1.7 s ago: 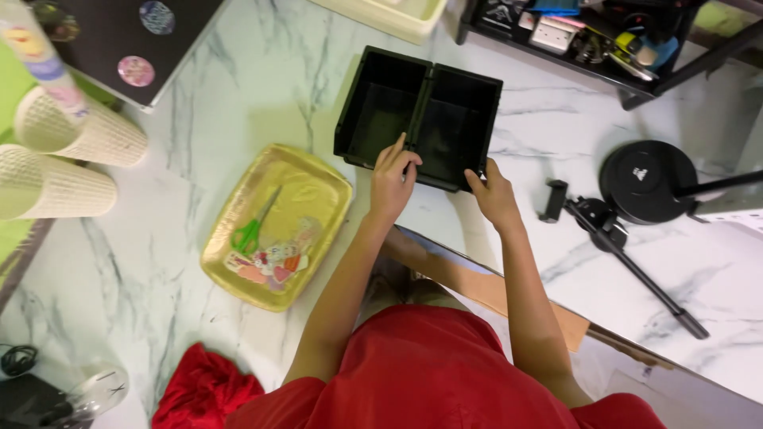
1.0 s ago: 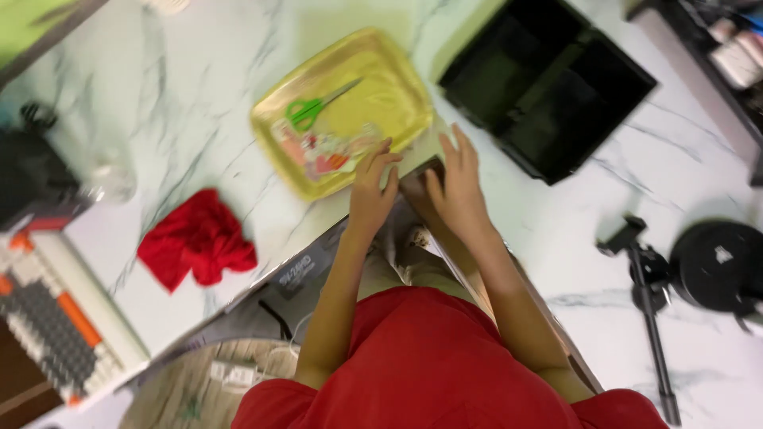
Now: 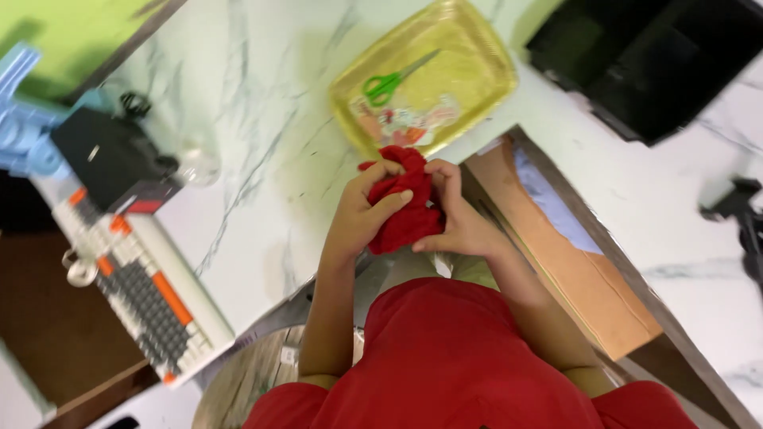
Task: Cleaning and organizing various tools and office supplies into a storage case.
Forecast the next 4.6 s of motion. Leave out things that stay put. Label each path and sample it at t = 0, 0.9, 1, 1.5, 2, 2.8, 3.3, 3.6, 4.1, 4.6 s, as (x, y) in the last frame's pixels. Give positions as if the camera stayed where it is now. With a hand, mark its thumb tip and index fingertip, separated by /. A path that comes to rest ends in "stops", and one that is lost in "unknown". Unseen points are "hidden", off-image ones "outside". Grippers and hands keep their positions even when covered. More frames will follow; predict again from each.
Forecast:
red cleaning cloth: (403, 203) (722, 178) (718, 165) outside outside outside (744, 19) (672, 41) (690, 28) (645, 60)
black hinged storage case: (650, 60) (675, 82) (670, 83) (686, 71) (680, 74) (705, 66) (682, 92) (680, 72) (687, 79) (692, 70)
left hand: (406, 196)/(403, 181) (705, 194)/(717, 118) (695, 193)/(713, 126) (716, 182)/(750, 138) (674, 108)/(701, 47) (710, 127)/(737, 21) outside outside (634, 11)/outside outside
right hand: (412, 248)/(421, 168) (751, 140)/outside outside outside outside outside outside (611, 80)/(617, 53) (637, 23)/outside (582, 85)/(588, 78)

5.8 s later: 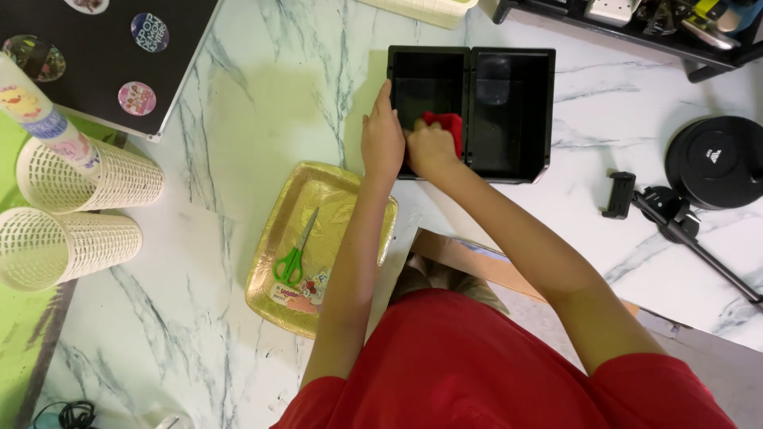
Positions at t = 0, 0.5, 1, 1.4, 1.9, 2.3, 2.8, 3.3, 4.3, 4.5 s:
red cleaning cloth: (444, 129) (434, 120) (442, 137) (426, 126) (433, 169) (445, 166) (509, 131) (511, 142) (500, 133) (497, 139)
left hand: (394, 112)/(385, 80) (395, 118)/(387, 78) (397, 118)/(386, 80) (400, 117)/(388, 81) (392, 116)/(381, 78) (395, 116)/(382, 80) (474, 105)/(458, 69) (473, 102)/(457, 68) stops
right hand: (415, 149)/(407, 135) (417, 104)/(431, 81) (430, 144)/(435, 141) (425, 101)/(436, 83) (421, 150)/(425, 147) (430, 150)/(430, 141) (477, 110)/(476, 92) (478, 158)/(475, 142) (477, 106)/(501, 91) (484, 96)/(495, 99)

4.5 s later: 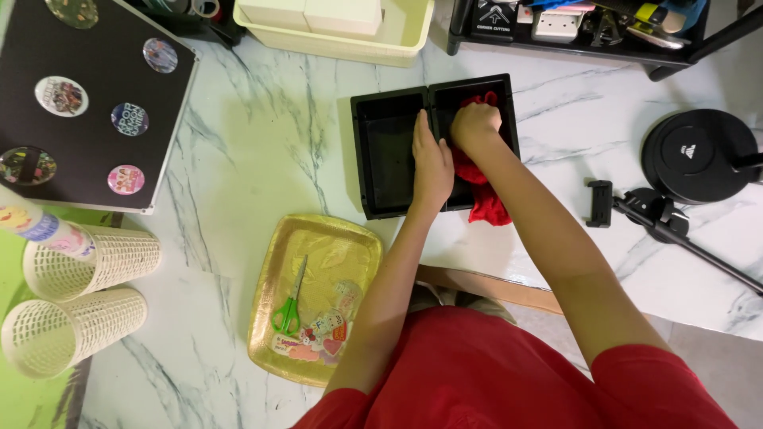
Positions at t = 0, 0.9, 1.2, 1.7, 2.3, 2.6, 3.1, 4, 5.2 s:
red cleaning cloth: (479, 164) (476, 182) (470, 200) (533, 206) (615, 167) (618, 158) (587, 127) (577, 126) (602, 143)
black hinged storage case: (434, 147) (432, 144) (435, 146) (419, 161) (421, 174) stops
black slot punch with white handle: (495, 17) (495, 17) (495, 17) (495, 17) (495, 17) (495, 17) (495, 17) outside (616, 153)
left hand: (443, 140)/(422, 111) (441, 138)/(419, 109) (441, 137)/(421, 110) (428, 152)/(412, 124) (592, 142)/(573, 142) (620, 108)/(605, 107) (494, 24)/(494, 23) (469, 33)/(475, 39) (588, 116)/(591, 125)
right hand: (459, 127)/(470, 127) (458, 127)/(471, 118) (466, 167)/(471, 168) (538, 185)/(539, 174) (646, 147)/(658, 135) (625, 151)/(658, 117) (636, 103)/(633, 107) (602, 119)/(590, 96) (593, 160)/(578, 145)

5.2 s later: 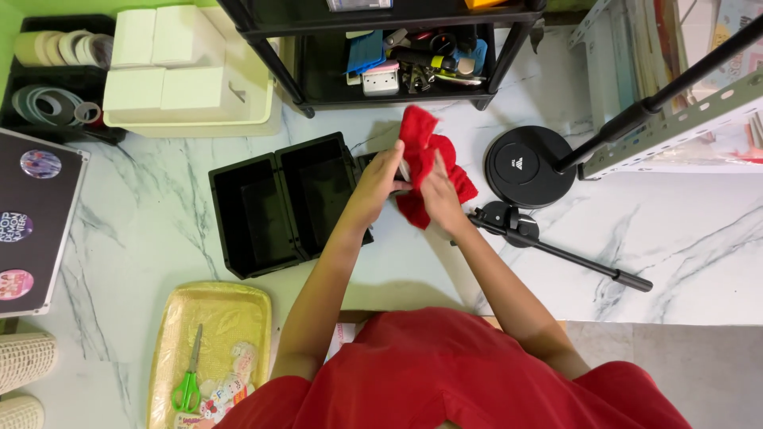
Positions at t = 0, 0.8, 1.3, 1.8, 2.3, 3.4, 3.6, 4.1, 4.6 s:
red cleaning cloth: (429, 164) (446, 190) (452, 192) (451, 200) (415, 182) (437, 200) (427, 204) (421, 219) (430, 218)
black slot punch with white handle: (393, 169) (424, 175) (426, 166) (420, 165) (407, 158) (406, 136) (399, 136) (390, 143) (395, 152)
left hand: (394, 145)/(408, 152) (421, 166)/(415, 170) (417, 123)/(409, 130) (400, 161)/(406, 150) (399, 173)/(406, 158) (359, 151)/(395, 135) (353, 154)/(391, 135) (346, 159)/(389, 137) (354, 159)/(382, 137)
right hand: (424, 178)/(414, 168) (448, 141)/(442, 149) (458, 161)/(450, 158) (457, 164)/(441, 163) (397, 193)/(383, 157) (421, 221)/(417, 196) (413, 212)/(403, 189) (434, 212)/(422, 196) (429, 225)/(421, 204)

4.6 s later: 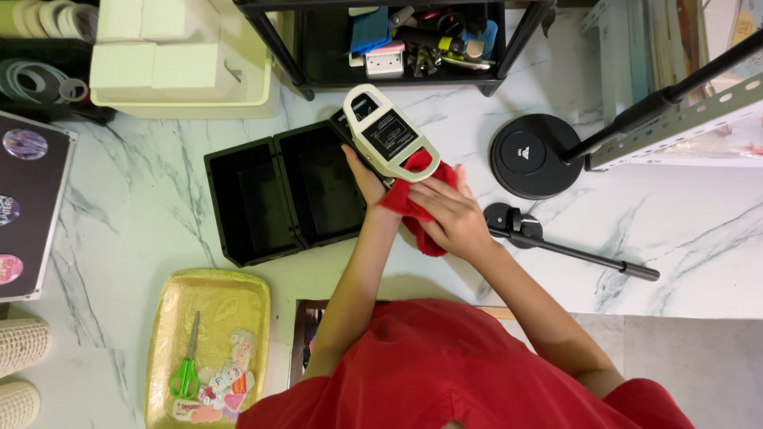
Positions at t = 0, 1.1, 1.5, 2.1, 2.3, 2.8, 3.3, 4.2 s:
red cleaning cloth: (424, 205) (439, 202) (432, 208) (439, 194) (429, 203) (457, 175) (424, 168) (429, 161)
black slot punch with white handle: (387, 137) (388, 141) (396, 141) (379, 149) (392, 149) (381, 156) (374, 183) (413, 202)
left hand: (344, 145)/(373, 122) (351, 153)/(384, 133) (348, 149)/(386, 128) (341, 165)/(371, 140) (347, 160)/(380, 137) (348, 142)/(401, 122) (373, 162)/(393, 158) (387, 164)/(415, 181)
right hand: (423, 213)/(415, 191) (436, 190)/(434, 176) (422, 185)/(427, 166) (413, 205)/(407, 194) (424, 193)/(417, 184) (485, 150)/(470, 133) (422, 183)/(407, 170) (407, 152)/(398, 133)

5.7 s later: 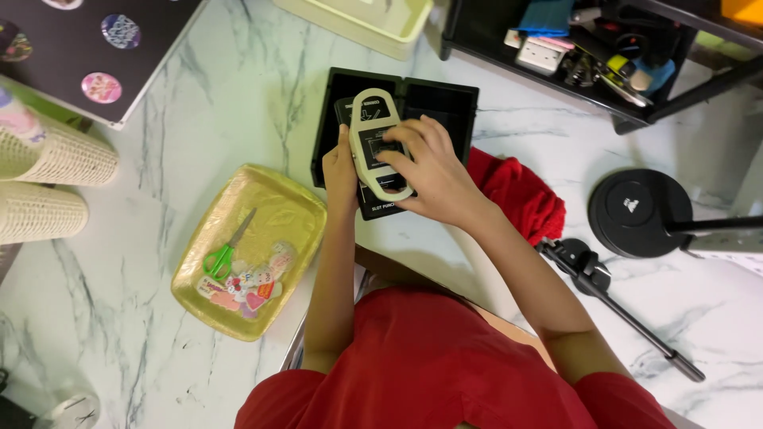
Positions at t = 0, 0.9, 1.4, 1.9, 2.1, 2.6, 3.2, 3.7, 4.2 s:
red cleaning cloth: (519, 197) (519, 197) (519, 197) (519, 197) (519, 197) (531, 197) (532, 196) (543, 182) (560, 188)
black slot punch with white handle: (379, 148) (361, 120) (357, 123) (357, 133) stops
pink and white hole punch: (542, 54) (542, 54) (542, 54) (542, 54) (542, 54) (542, 54) (542, 54) (568, 56) (575, 79)
flat blue plastic tool: (546, 17) (546, 17) (546, 17) (546, 17) (546, 17) (546, 17) (521, 16) (514, 17) (514, 17)
left hand: (341, 131)/(368, 142) (324, 128)/(317, 114) (328, 135)/(328, 122) (384, 141)/(388, 123) (445, 165)/(454, 154) (535, 152)/(541, 147) (499, 45)/(529, 27) (538, 61)/(558, 36) (552, 63)/(554, 58)
right hand: (393, 195)/(384, 157) (355, 152)/(352, 152) (338, 174)/(336, 145) (390, 160)/(395, 139) (466, 171)/(475, 162) (548, 196)/(554, 187) (536, 173)/(541, 161) (574, 177)/(559, 160) (592, 179)/(566, 155)

